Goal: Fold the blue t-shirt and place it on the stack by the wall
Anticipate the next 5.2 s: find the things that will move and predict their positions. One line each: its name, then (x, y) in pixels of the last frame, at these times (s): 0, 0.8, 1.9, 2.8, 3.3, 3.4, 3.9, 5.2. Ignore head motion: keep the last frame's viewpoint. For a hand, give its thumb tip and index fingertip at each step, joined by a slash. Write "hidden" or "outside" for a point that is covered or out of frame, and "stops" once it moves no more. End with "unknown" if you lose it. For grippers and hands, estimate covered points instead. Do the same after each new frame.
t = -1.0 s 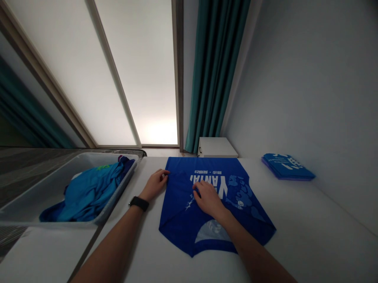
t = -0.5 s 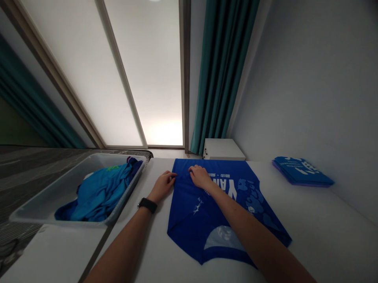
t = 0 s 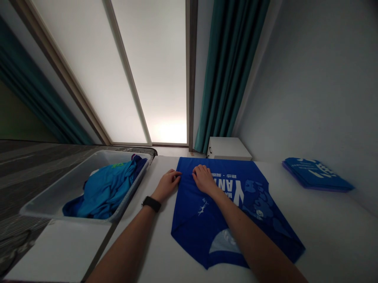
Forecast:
left hand: (179, 177)/(183, 175) (178, 176)/(180, 176) (181, 178)/(182, 176) (174, 175)/(176, 173) (174, 175)/(177, 174) (175, 176)/(178, 175) (177, 179)/(180, 176) (193, 222)/(199, 213)

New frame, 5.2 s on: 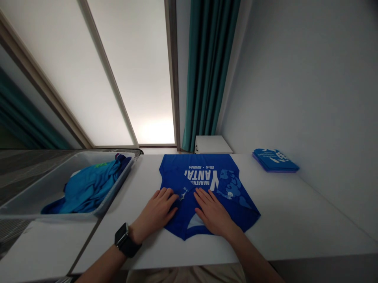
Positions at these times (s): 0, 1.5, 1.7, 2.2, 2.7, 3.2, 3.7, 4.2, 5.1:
left hand: (175, 207)/(179, 200) (152, 214)/(152, 218) (151, 215)/(151, 219) (154, 215)/(155, 213) (150, 212)/(152, 211) (154, 214)/(155, 214) (154, 214)/(155, 214) (153, 214)/(154, 214) (154, 213)/(153, 218)
right hand: (196, 208)/(193, 193) (200, 218)/(195, 201) (200, 217)/(195, 201) (200, 211)/(195, 200) (188, 191)/(187, 191) (200, 185)/(197, 186) (193, 191)/(193, 193) (200, 188)/(197, 191) (192, 190)/(192, 194)

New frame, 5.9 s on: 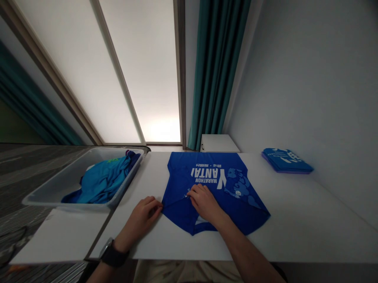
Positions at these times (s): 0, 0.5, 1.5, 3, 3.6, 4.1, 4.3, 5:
left hand: (161, 207)/(162, 210) (161, 207)/(161, 213) (179, 209)/(183, 205) (162, 207)/(162, 210) (161, 207)/(160, 210) (156, 204)/(157, 205) (160, 207)/(160, 206) (159, 207)/(159, 209)
right hand: (192, 196)/(187, 197) (202, 191)/(193, 192) (226, 203)/(220, 191) (225, 210)/(220, 199) (200, 205)/(195, 193) (193, 196)/(186, 187) (196, 196)/(187, 186) (202, 189)/(196, 187)

